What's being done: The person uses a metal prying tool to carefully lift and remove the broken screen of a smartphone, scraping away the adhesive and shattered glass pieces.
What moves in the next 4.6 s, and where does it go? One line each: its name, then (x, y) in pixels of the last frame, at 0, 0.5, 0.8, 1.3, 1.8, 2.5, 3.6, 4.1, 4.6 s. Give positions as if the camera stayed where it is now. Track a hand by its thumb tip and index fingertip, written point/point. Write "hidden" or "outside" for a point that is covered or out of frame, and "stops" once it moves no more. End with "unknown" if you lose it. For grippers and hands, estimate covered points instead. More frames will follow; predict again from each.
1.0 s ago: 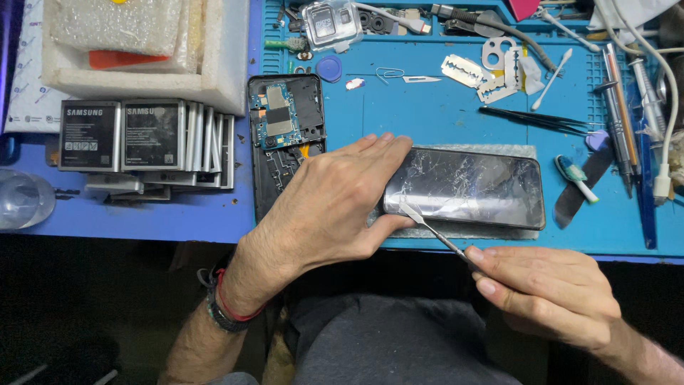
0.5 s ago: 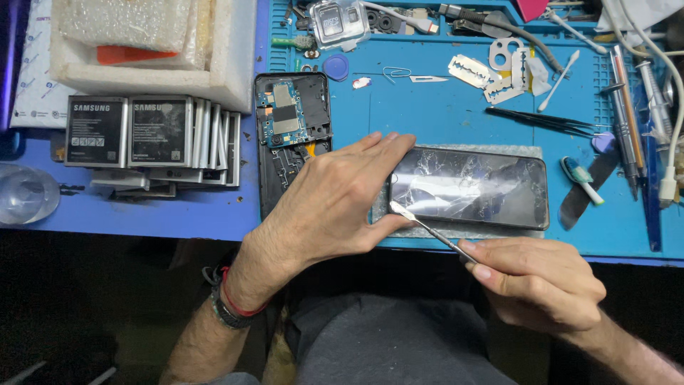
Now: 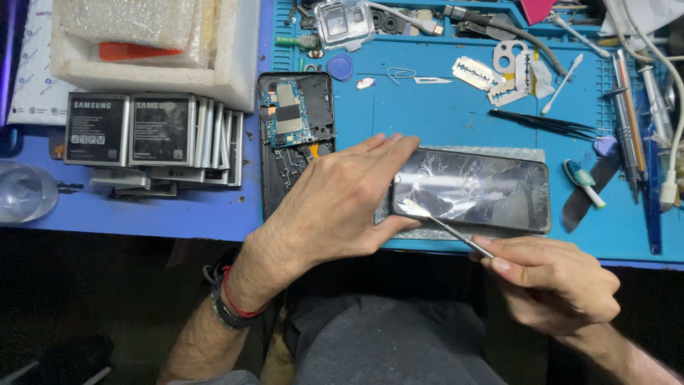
metal prying tool: (451, 231) (455, 216) (453, 214) (457, 205) (450, 198) (442, 202) (454, 189) (446, 195) (451, 201)
left hand: (419, 228)/(417, 145) (416, 228)/(415, 147) (417, 228)/(416, 146) (415, 226)/(416, 146) (418, 230)/(418, 142) (417, 231)/(415, 143) (417, 230)/(414, 145) (418, 229)/(414, 140) (434, 243)/(426, 127)
right hand: (477, 259)/(494, 268) (479, 241)/(493, 251) (474, 239)/(488, 249) (478, 235)/(493, 245) (475, 226)/(481, 234) (469, 224)/(472, 236) (487, 218)/(483, 231) (479, 222)/(474, 234) (469, 232)/(476, 236)

